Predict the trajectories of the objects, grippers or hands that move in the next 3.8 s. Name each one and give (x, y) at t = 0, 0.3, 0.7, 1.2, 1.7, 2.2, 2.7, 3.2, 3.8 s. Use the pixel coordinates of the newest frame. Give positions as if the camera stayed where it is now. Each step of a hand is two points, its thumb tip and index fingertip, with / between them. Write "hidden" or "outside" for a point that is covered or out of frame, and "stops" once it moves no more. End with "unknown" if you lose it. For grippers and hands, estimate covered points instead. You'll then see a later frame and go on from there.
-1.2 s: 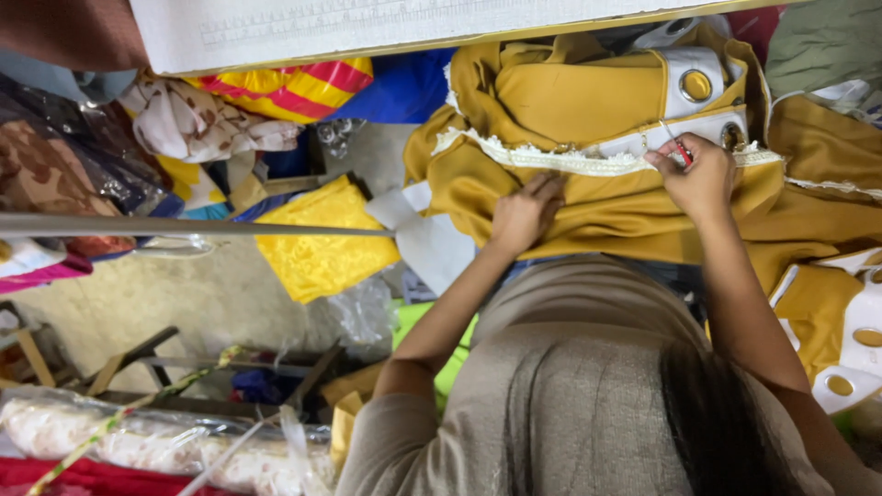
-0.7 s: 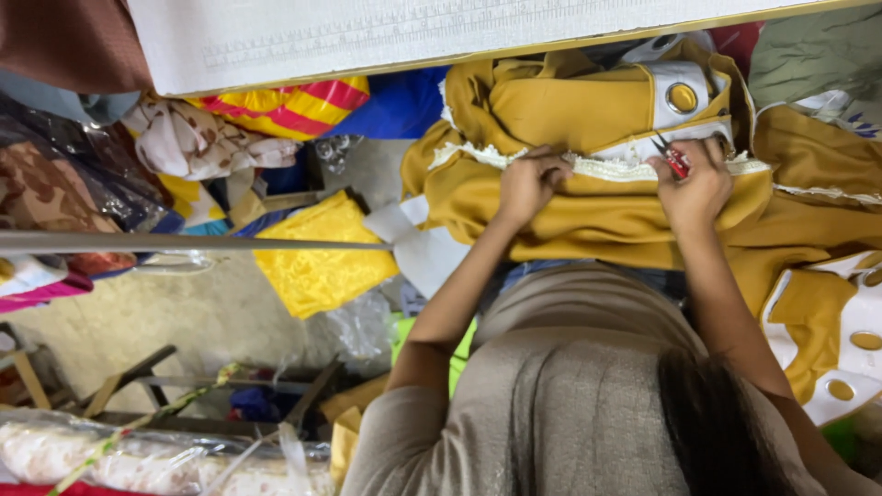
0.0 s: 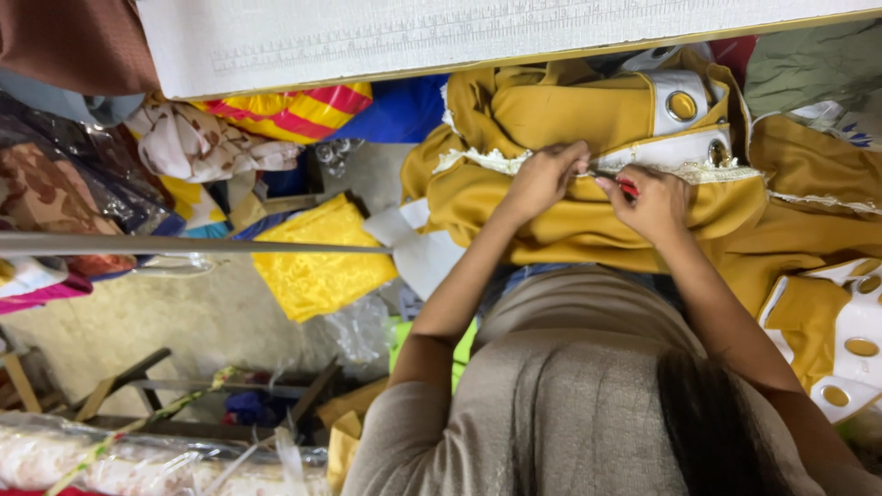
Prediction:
red-handled thread snips: (622, 186) (622, 184) (621, 186) (601, 170) (586, 171) (572, 172) (577, 166) (581, 161) (579, 173)
mustard curtain with white lace trim and grommets: (593, 179) (591, 176) (591, 178) (584, 176) (579, 172) (577, 171) (581, 173) stops
left hand: (582, 166)/(588, 161) (578, 165)/(585, 160) (568, 165)/(578, 156) (532, 145)/(530, 147) (526, 159)/(522, 155) (524, 161)/(520, 156) (545, 186)/(541, 181) (492, 148)/(486, 139) (489, 185)/(476, 161)
right hand: (604, 182)/(621, 183) (602, 179)/(620, 183) (603, 179)/(623, 185) (582, 170)/(602, 171) (576, 162)/(590, 168) (557, 176)/(579, 175) (581, 154)/(595, 166) (566, 167)/(583, 160) (562, 188)/(572, 169)

